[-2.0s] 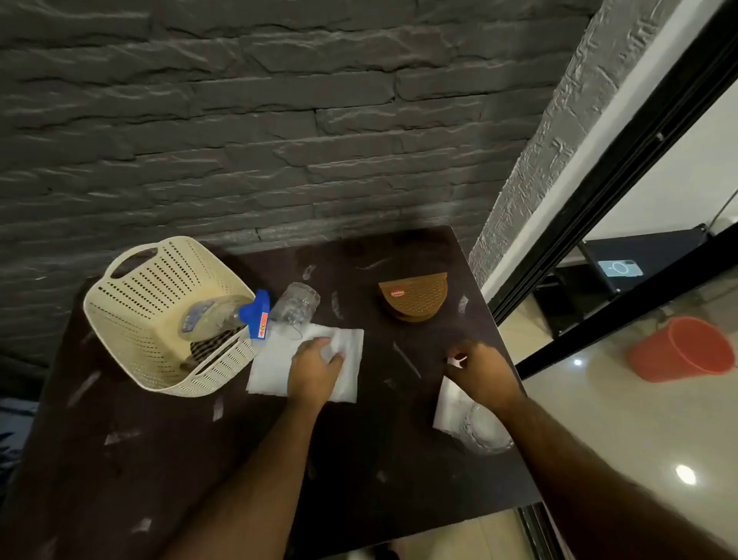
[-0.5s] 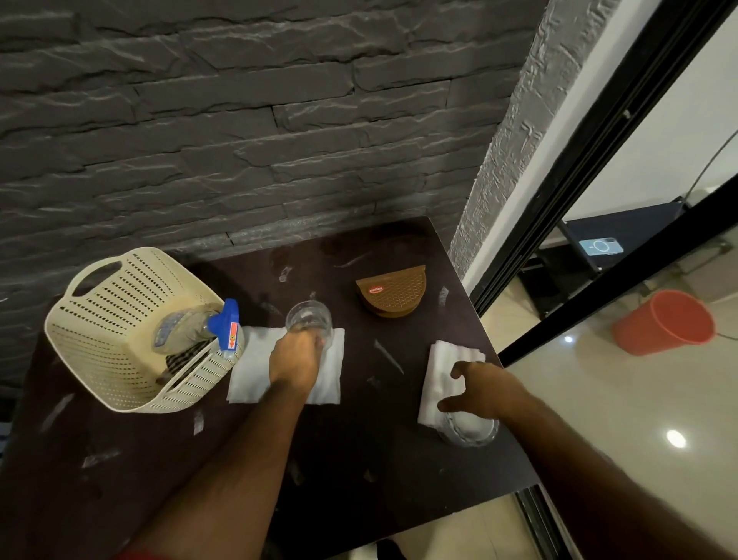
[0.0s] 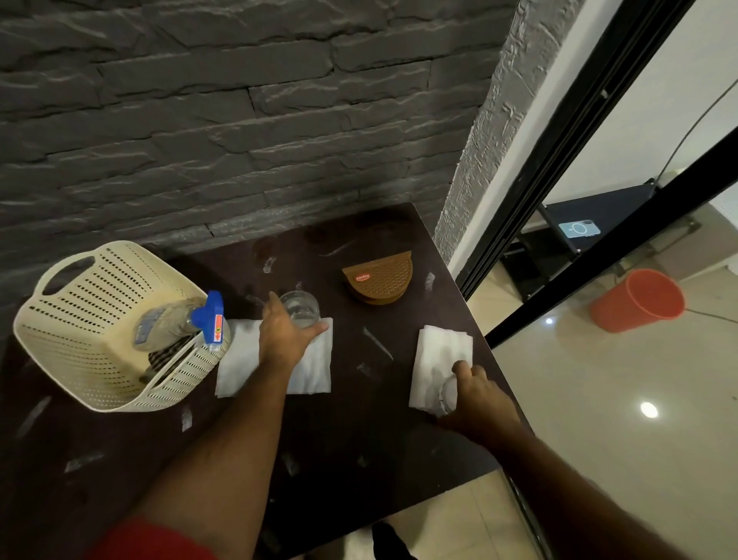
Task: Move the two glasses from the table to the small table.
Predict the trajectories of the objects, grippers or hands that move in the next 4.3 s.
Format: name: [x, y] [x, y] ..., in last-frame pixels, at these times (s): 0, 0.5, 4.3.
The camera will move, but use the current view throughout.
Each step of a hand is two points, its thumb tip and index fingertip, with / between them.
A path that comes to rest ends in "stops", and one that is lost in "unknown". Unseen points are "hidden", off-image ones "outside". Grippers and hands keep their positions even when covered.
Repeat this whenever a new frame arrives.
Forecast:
clear drinking glass: [297, 312] [299, 313] outside
clear drinking glass: [450, 395] [445, 365] outside
left hand: [327, 324]/[270, 294] [321, 325]/[275, 300] outside
right hand: [431, 423]/[452, 367] [436, 388]/[453, 341] outside

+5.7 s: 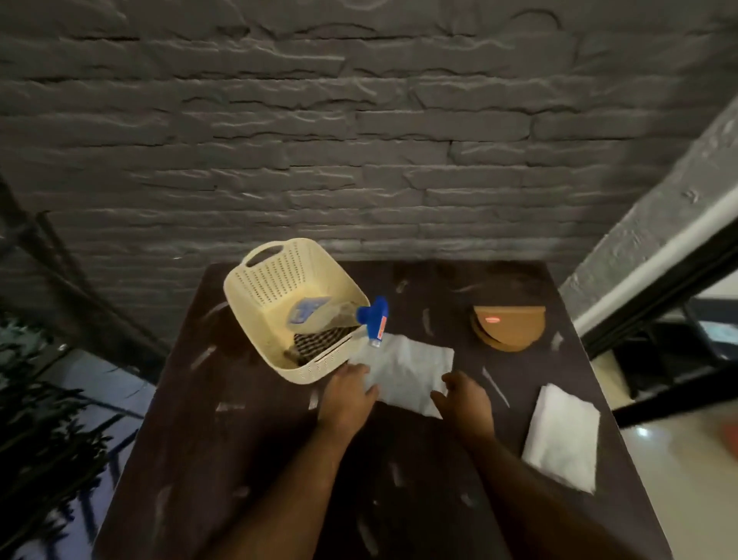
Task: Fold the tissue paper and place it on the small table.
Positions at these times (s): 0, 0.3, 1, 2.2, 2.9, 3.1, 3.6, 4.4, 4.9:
wide white tissue paper: [404, 372] [405, 372] [435, 402] [438, 407] [419, 410] [418, 410] [434, 411] [413, 414] [465, 409]
folded white tissue stack: [563, 438] [563, 438] [563, 438] [514, 380] [466, 393] [466, 395] [505, 373] [462, 408] hidden
left hand: [377, 383]/[369, 365] [365, 373]/[350, 362] [398, 420]/[391, 410] [401, 409]/[389, 411] [397, 409]/[386, 408] [396, 411]/[386, 409] [397, 409]/[388, 410] [397, 418]/[389, 419] [467, 420]/[463, 421]
right hand: [430, 394]/[439, 379] [441, 391]/[450, 394] [486, 411]/[489, 407] [509, 399]/[516, 401] [451, 409]/[452, 397] [450, 413]/[451, 403] [493, 397]/[501, 390] [446, 414]/[446, 410] [476, 412]/[468, 421]

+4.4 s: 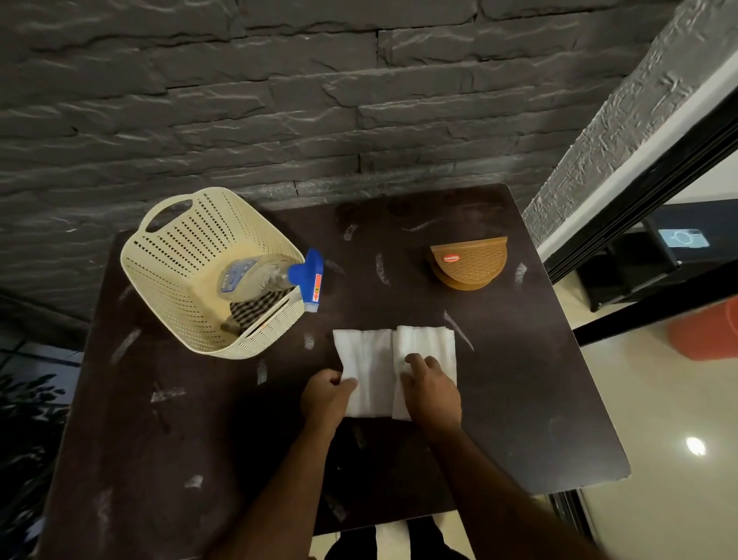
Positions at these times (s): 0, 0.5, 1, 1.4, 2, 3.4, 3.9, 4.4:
wide white tissue paper: [372, 372] [426, 361] [432, 367] [428, 365] [427, 372] outside outside [326, 414]
left hand: [355, 379]/[348, 381] [428, 373]/[423, 375] [430, 373]/[430, 362] [415, 376]/[413, 353] [418, 367]/[399, 362] outside outside [305, 424]/[302, 421]
right hand: [406, 369]/[408, 363] [438, 362]/[431, 372] [451, 361]/[450, 353] [434, 375]/[435, 361] [431, 363]/[447, 348] outside outside [310, 413]/[319, 385]

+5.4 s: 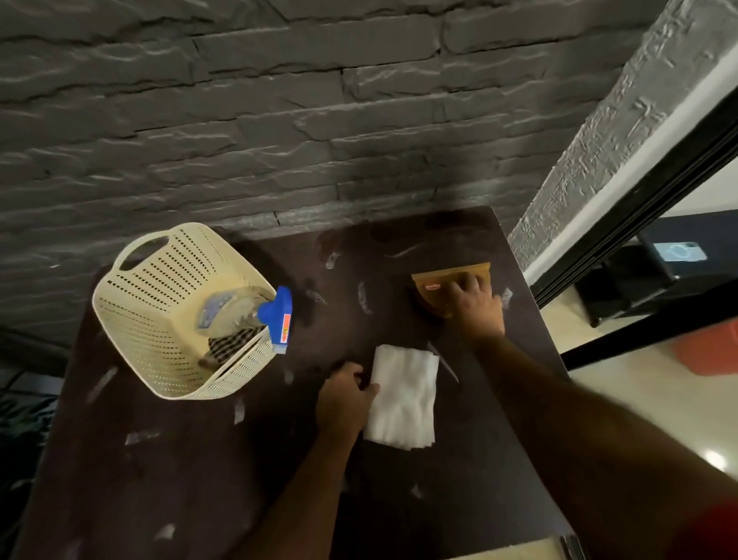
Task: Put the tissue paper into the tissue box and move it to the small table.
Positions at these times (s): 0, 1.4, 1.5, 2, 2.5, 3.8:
wide white tissue paper: [402, 396] [422, 410] [420, 387] [410, 341] [413, 294] [408, 309]
brown semicircular tissue holder: [450, 286] [421, 319] [421, 319] [421, 319] [421, 319] [444, 313]
left hand: [374, 380]/[358, 364] [415, 383]/[408, 374] [415, 370]/[408, 361] [389, 346]/[370, 318] [397, 297]/[395, 266] [406, 313]/[396, 305]
right hand: [455, 314]/[452, 291] [437, 368]/[448, 365] [440, 362]/[462, 358] [427, 357]/[423, 351] [436, 284]/[429, 287] [429, 306]/[433, 304]

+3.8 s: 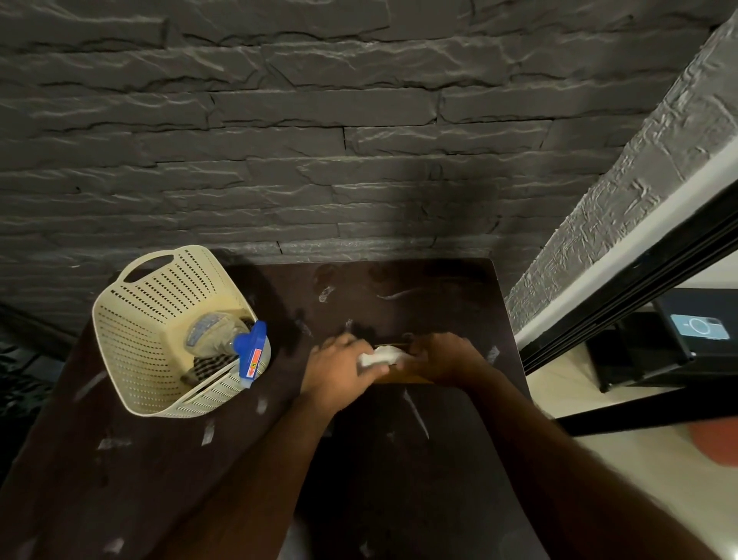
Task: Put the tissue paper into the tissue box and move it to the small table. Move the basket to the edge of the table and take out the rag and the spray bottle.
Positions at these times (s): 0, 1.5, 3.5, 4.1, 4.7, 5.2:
wide white tissue paper: [383, 357] [379, 371] outside outside hidden hidden
brown semicircular tissue holder: [400, 373] [381, 387] outside outside hidden hidden
left hand: [379, 360]/[372, 351] [362, 385]/[360, 355] outside outside [145, 502]/[142, 472] [134, 375]/[108, 357]
right hand: [403, 357]/[410, 354] [399, 376]/[390, 348] outside outside [189, 478]/[202, 453] [205, 406]/[216, 422]

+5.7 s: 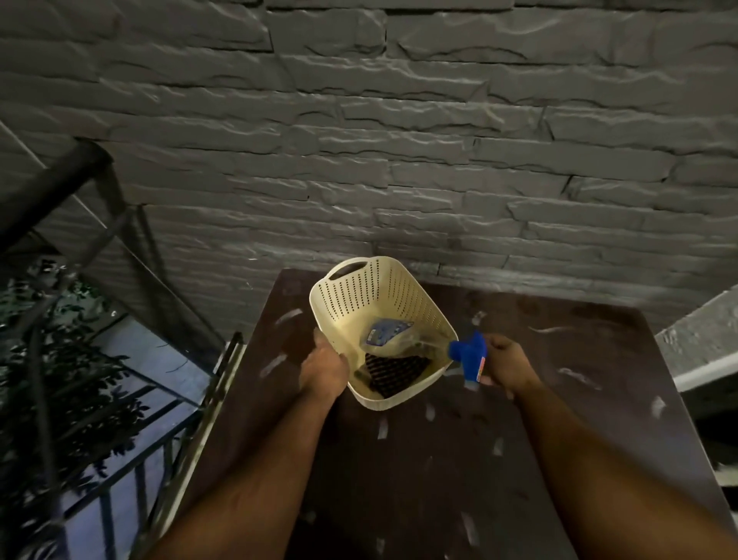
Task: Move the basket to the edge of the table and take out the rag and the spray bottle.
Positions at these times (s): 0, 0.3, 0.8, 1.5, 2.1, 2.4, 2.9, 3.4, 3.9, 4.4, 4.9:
cream plastic basket: [381, 333] [384, 331] [481, 344] [671, 440] [675, 450] [685, 453] stops
spray bottle with blue nozzle: [421, 344] [421, 344] [421, 344] [421, 344] [421, 344] [726, 503] [726, 466] [665, 403] [685, 398] [709, 412] outside
dark checkered rag: [394, 373] [394, 373] [394, 373] [394, 373] [394, 373] [394, 373] [394, 373] [394, 373] [394, 373] [646, 489] [663, 486]
left hand: [340, 356]/[316, 330] [334, 350]/[321, 322] [435, 348]/[429, 320] [622, 425]/[609, 393] [625, 447]/[599, 412] outside/[732, 453] [732, 519]/outside [722, 426]/[696, 379] [660, 466]/[637, 434] [671, 484]/[629, 442] [685, 474]/[655, 465]
right hand: [473, 344]/[470, 345] [452, 348]/[446, 344] [564, 397]/[561, 395] outside outside outside outside outside [729, 396]/outside [732, 400]/outside outside

